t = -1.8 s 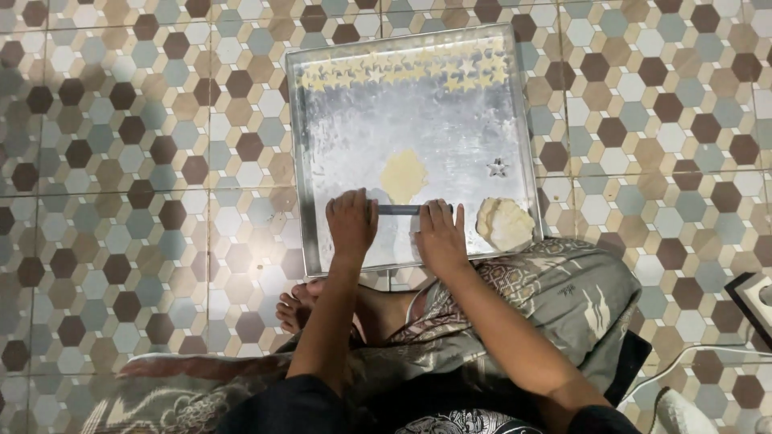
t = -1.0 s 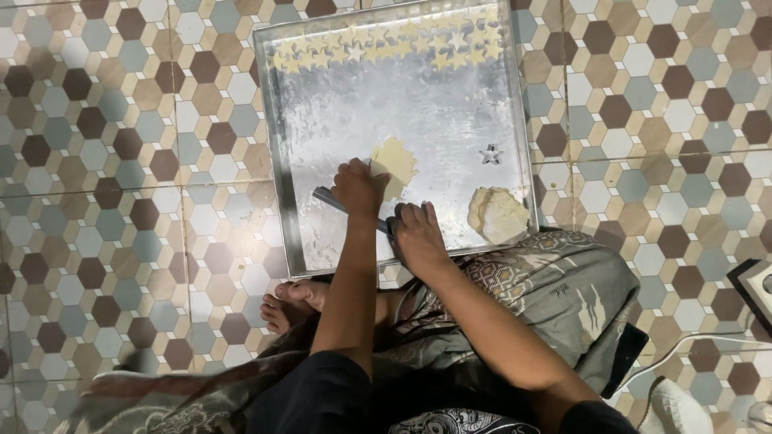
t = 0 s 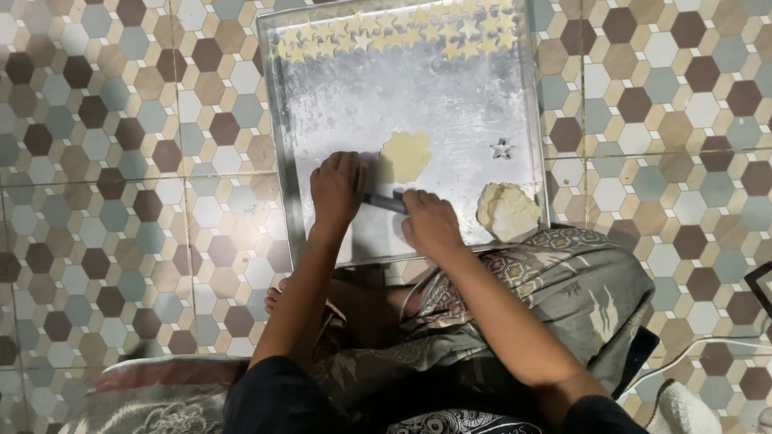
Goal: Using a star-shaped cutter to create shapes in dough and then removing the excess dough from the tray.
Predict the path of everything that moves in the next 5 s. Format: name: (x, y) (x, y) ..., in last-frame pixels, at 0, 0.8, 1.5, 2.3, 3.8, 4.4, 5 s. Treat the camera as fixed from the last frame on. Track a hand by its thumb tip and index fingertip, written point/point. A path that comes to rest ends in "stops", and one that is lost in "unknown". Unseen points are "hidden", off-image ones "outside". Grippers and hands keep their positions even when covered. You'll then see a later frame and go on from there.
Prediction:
dark gray rolling pin: (384, 203) (375, 141) (370, 129) (372, 179) (377, 179) (363, 136) (356, 126)
left hand: (365, 166)/(355, 158) (359, 133)/(336, 113) (355, 103)/(332, 79) (367, 201)/(350, 173) (376, 186)/(351, 160) (362, 110)/(339, 88) (362, 111)/(340, 86)
right hand: (407, 218)/(406, 204) (397, 118)/(409, 87) (393, 93)/(408, 61) (394, 184)/(409, 148) (393, 173)/(411, 142) (378, 101)/(393, 68) (376, 94)/(395, 62)

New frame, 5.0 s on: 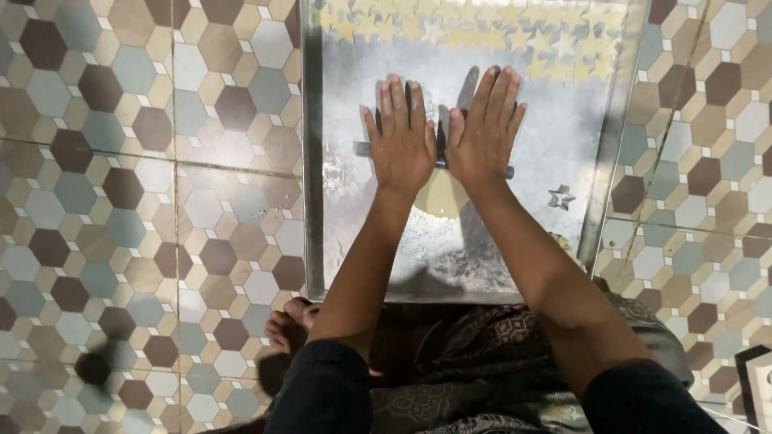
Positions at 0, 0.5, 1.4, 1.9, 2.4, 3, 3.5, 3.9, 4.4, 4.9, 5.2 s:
dark gray rolling pin: (435, 160) (440, 164) (432, 229) (398, 234) stops
left hand: (431, 123)/(412, 84) (437, 117)/(417, 83) (406, 227)/(392, 190) (292, 212)/(281, 183) (179, 7)/outside outside outside (349, 391)/(339, 367) (356, 407)/(347, 379) (290, 403)/(293, 408) (296, 357)/(294, 348)
right hand: (456, 109)/(493, 74) (465, 111)/(502, 77) (429, 256)/(458, 217) (544, 391)/(604, 379) (438, 393)/(433, 373) outside/(611, 420) (593, 385)/(601, 374) outside/(628, 424) outside outside outside

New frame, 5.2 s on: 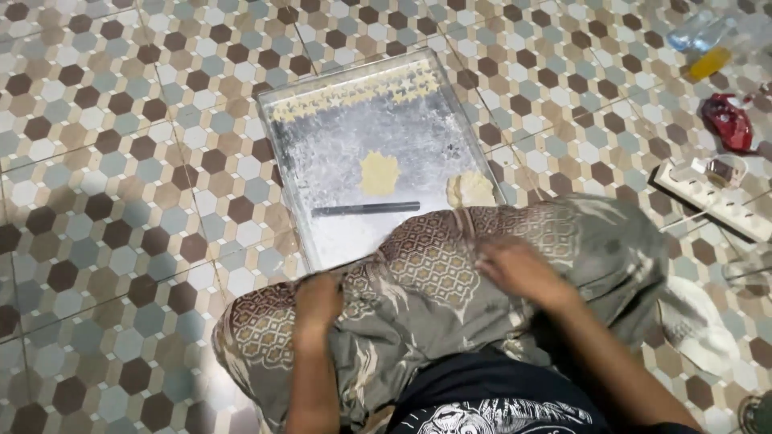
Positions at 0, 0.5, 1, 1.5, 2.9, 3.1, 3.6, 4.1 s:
dark gray rolling pin: (365, 209) (365, 209) (365, 209) (364, 188) (373, 157) (371, 162) (368, 182) (369, 159)
left hand: (339, 290)/(336, 291) (409, 268)/(413, 249) (423, 286)/(385, 304) (342, 175)/(343, 166) (357, 131)/(345, 112) (354, 145)/(345, 131) (359, 182)/(346, 162) (352, 133)/(340, 119)
right hand: (478, 262)/(471, 240) (475, 331)/(474, 324) (444, 330)/(455, 326) (390, 188)/(384, 175) (376, 128)/(389, 111) (376, 141)/(388, 125) (376, 178)/(388, 159) (376, 123)/(390, 112)

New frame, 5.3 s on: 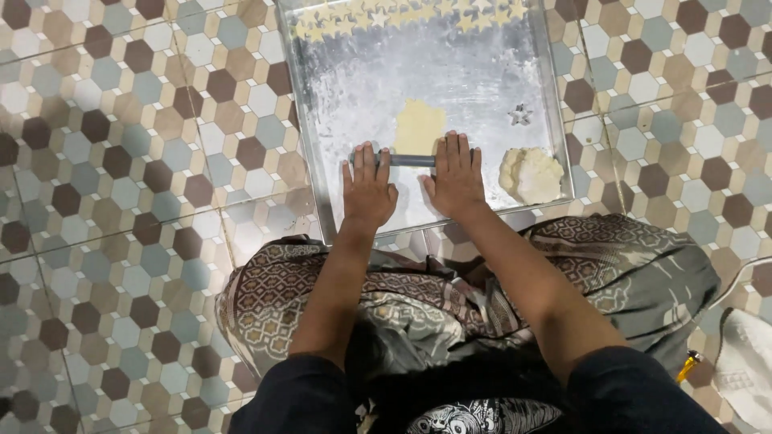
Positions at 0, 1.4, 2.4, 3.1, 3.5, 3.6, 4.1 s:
dark gray rolling pin: (413, 160) (408, 99) (408, 156) (412, 87) (410, 81) (409, 96) (408, 151)
left hand: (391, 185)/(385, 151) (393, 75)/(377, 43) (403, 167)/(379, 137) (391, 50)/(368, 25) (391, 53)/(371, 20) (391, 78)/(375, 44) (389, 180)/(384, 145)
right hand: (422, 174)/(443, 142) (425, 61)/(452, 29) (421, 153)/(442, 125) (422, 36)/outside (412, 32)/outside (407, 55)/(432, 14) (398, 159)/(417, 125)

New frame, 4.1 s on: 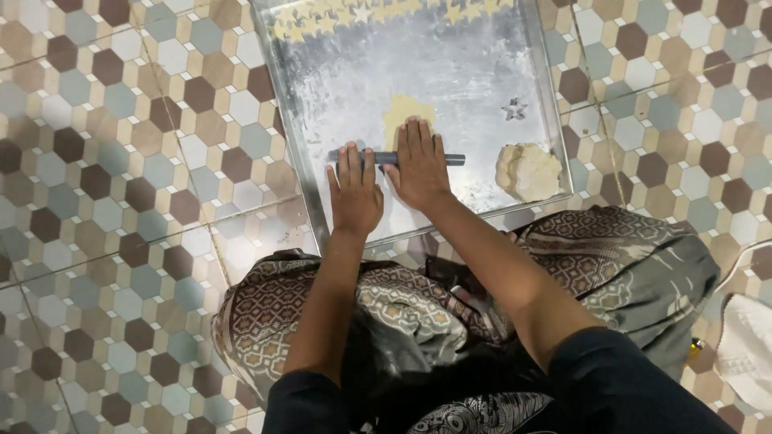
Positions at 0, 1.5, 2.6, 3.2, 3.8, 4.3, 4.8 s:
dark gray rolling pin: (396, 158) (402, 236) stops
metal star-shaped cutter: (514, 110) (482, 125) (411, 170) stops
left hand: (376, 186)/(369, 150) (421, 200)/(405, 164) (400, 184)/(403, 174) (398, 185)/(403, 177) (397, 178)/(401, 183) (387, 179)/(389, 177) (398, 186)/(402, 183)
right hand: (385, 165)/(403, 129) (487, 139)/(481, 117) (431, 169)/(409, 154) (432, 178)/(412, 161) (425, 177)/(411, 165) (418, 178)/(408, 173) (418, 179)/(418, 179)

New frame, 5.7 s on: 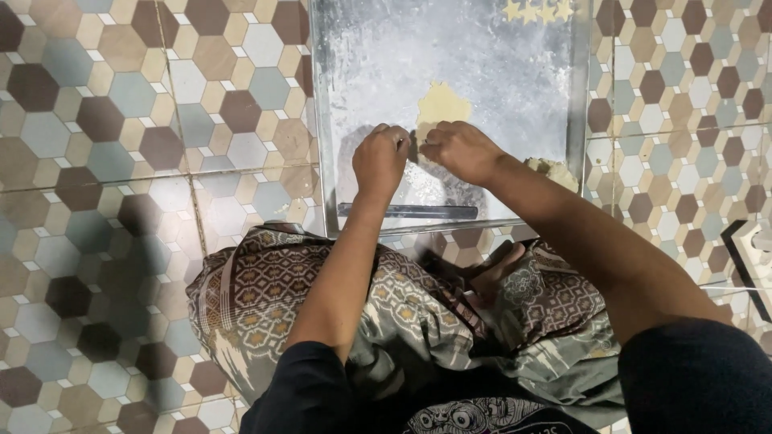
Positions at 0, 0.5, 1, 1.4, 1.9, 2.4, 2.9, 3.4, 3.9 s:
metal star-shaped cutter: hidden hidden hidden hidden (429, 148) (432, 149) (434, 149) (435, 149) (450, 143)
left hand: (404, 145)/(406, 144) (403, 143)/(404, 141) (403, 142)/(403, 135) (405, 138)/(406, 131) (402, 126)/(401, 119) (404, 143)/(403, 143) (415, 139)/(401, 148) (421, 143)/(401, 148) (416, 146)/(401, 148)
right hand: (431, 154)/(430, 154) (434, 154)/(434, 155) (436, 153)/(438, 155) (435, 151)/(438, 154) (438, 151)/(432, 149) (441, 149)/(430, 144) (444, 157)/(433, 142) (448, 156)/(434, 141) (457, 149)/(445, 130)

